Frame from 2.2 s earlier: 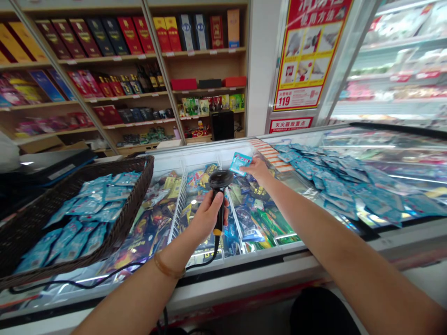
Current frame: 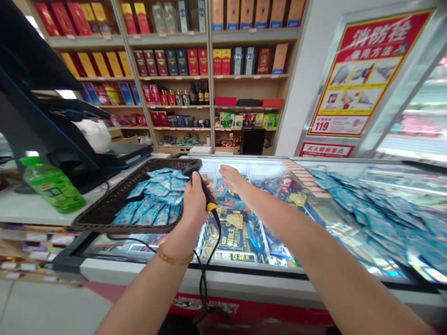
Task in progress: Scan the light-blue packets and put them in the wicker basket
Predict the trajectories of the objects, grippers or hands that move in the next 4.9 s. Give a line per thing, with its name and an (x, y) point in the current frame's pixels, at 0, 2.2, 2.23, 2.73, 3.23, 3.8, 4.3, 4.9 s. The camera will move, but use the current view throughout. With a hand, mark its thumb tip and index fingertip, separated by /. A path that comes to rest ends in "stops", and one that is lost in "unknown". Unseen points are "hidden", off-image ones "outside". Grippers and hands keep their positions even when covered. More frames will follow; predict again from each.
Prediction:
black handheld barcode scanner: (198, 180) (275, 196) (276, 196) (289, 199) (292, 201) (217, 173) (185, 181) (261, 185)
light-blue packet: hidden (292, 180) (292, 179) (290, 174) (291, 175) (243, 174) hidden hidden
left hand: (199, 168)/(204, 180) (284, 198)/(276, 206) (285, 199)/(278, 206) (297, 207)/(286, 213) (297, 211)/(290, 218) (217, 163)/(222, 175) (179, 169)/(191, 179) (264, 177)/(265, 187)
right hand: (217, 170)/(219, 167) (291, 182)/(297, 178) (291, 180)/(296, 178) (294, 173)/(291, 177) (293, 172)/(291, 178) (245, 174)/(248, 174) (201, 167)/(202, 165) (307, 188)/(312, 180)

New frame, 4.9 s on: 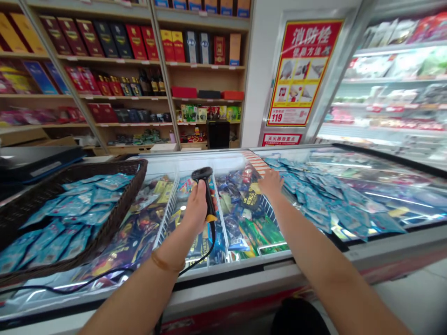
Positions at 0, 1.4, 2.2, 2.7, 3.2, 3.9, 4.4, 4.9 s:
black handheld barcode scanner: (204, 183) (229, 194) (235, 197) (146, 179) (102, 192) (208, 188) (210, 192) (218, 195)
light-blue packet: hidden (242, 173) (240, 168) (197, 178) hidden hidden hidden hidden
light-blue packet: hidden (274, 176) (274, 176) (274, 176) (274, 176) (272, 174) (246, 177) (240, 176)
left hand: (204, 175)/(210, 185) (235, 201)/(232, 207) (241, 207)/(237, 213) (142, 168)/(156, 182) (93, 181)/(118, 192) (212, 187)/(213, 198) (215, 194)/(215, 203) (225, 199)/(221, 206)
right hand: (259, 177)/(264, 169) (240, 171)/(241, 171) (240, 165)/(238, 166) (198, 177)/(203, 177) (141, 169)/(146, 167) (256, 179)/(266, 174) (241, 179)/(248, 174) (240, 175)/(242, 173)

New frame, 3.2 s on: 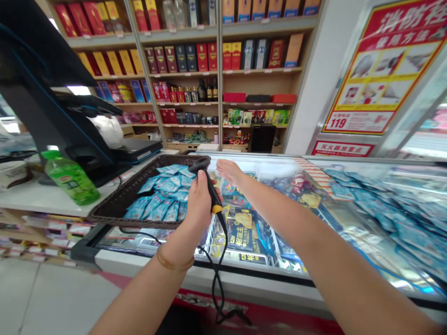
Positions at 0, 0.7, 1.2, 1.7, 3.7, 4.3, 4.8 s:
black handheld barcode scanner: (204, 176) (279, 188) (281, 192) (292, 197) (189, 173) (270, 181) (274, 189)
light-blue packet: (342, 191) (340, 188) (307, 186) (301, 183) (205, 166) hidden hidden
left hand: (204, 166)/(210, 178) (287, 189)/(280, 199) (290, 195)/(282, 204) (303, 202)/(290, 209) (186, 162)/(195, 174) (275, 174)/(272, 186) (282, 185)/(277, 196)
right hand: (213, 163)/(215, 162) (316, 189)/(329, 186) (301, 186)/(308, 183) (300, 182)/(301, 180) (205, 156)/(208, 157) (301, 188)/(302, 182) (411, 246)/(406, 224)

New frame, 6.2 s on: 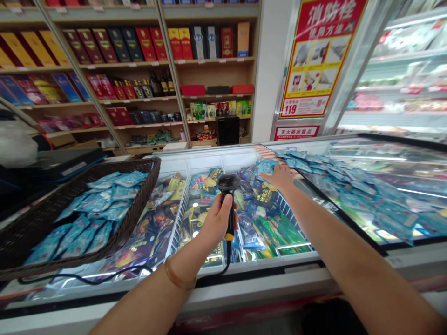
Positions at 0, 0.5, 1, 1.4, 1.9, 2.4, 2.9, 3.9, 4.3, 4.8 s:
black handheld barcode scanner: (228, 190) (227, 190) (230, 191) (236, 193) (241, 195) (223, 187) (97, 182) (216, 187) (219, 186) (225, 188)
light-blue packet: hidden hidden hidden (253, 162) (247, 163) (242, 174) (149, 161) hidden hidden hidden
light-blue packet: hidden hidden hidden hidden hidden hidden hidden (256, 171) (252, 167) (236, 161)
left hand: (234, 192)/(232, 203) (234, 193)/(232, 202) (236, 195)/(234, 205) (242, 200)/(239, 208) (246, 204)/(244, 213) (225, 188)/(228, 201) (76, 167)/(108, 179) (219, 188)/(221, 197) (223, 189)/(224, 198) (231, 193)/(229, 200)
right hand: (261, 173)/(274, 167) (279, 165)/(281, 165) unknown

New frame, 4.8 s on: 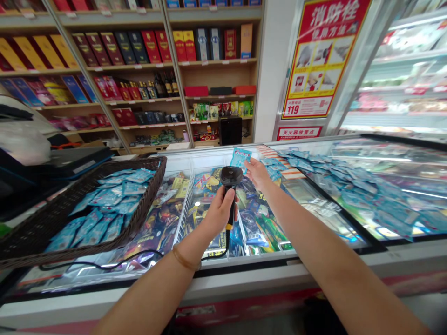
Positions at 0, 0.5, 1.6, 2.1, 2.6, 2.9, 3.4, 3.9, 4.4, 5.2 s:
black handheld barcode scanner: (230, 184) (237, 187) (95, 178) (190, 167) (222, 179) (223, 179) (230, 182) (243, 186) (251, 189) (250, 189)
light-blue packet: hidden hidden hidden hidden hidden hidden (242, 178) (251, 165) stops
left hand: (236, 188)/(233, 196) (242, 192)/(238, 201) (81, 164)/(102, 175) (190, 155)/(198, 169) (225, 172)/(226, 183) (227, 173)/(227, 183) (234, 177)/(233, 188) (247, 185)/(246, 193) (256, 191)/(251, 200) (257, 192)/(251, 199)
right hand: (240, 158)/(242, 162) (243, 158)/(242, 161) (151, 165)/(153, 161) (229, 169)/(224, 167) (265, 172)/(266, 174) (241, 184)/(239, 186) (241, 184)/(244, 178) (247, 164)/(250, 167) (254, 159)/(256, 166) (253, 160)/(255, 167)

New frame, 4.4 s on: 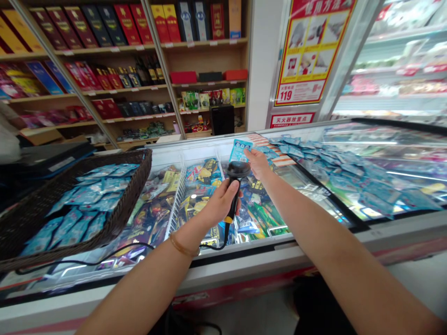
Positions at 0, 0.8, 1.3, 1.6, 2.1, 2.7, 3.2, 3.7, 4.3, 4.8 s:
black handheld barcode scanner: (237, 178) (236, 178) (239, 176) (221, 169) (82, 163) (161, 162) (207, 173) (216, 175) (228, 176) (235, 177)
light-blue packet: (240, 152) (239, 151) (241, 150) (242, 156) (152, 150) hidden hidden hidden hidden hidden
light-blue packet: hidden hidden hidden hidden hidden hidden (235, 171) (236, 166) (242, 151) (239, 149)
left hand: (241, 180)/(239, 189) (242, 181)/(238, 188) (242, 183)/(239, 190) (225, 167)/(226, 179) (66, 145)/(96, 159) (158, 151)/(172, 165) (211, 166)/(214, 178) (219, 171)/(221, 183) (232, 177)/(232, 187) (238, 181)/(238, 191)
right hand: (242, 147)/(245, 154) (241, 148)/(244, 155) (244, 145)/(249, 155) (242, 149)/(249, 158) (158, 148)/(159, 146) (207, 165)/(203, 162) (234, 172)/(238, 167) (234, 172)/(240, 164) (242, 148)/(241, 151) (239, 146)/(241, 150)

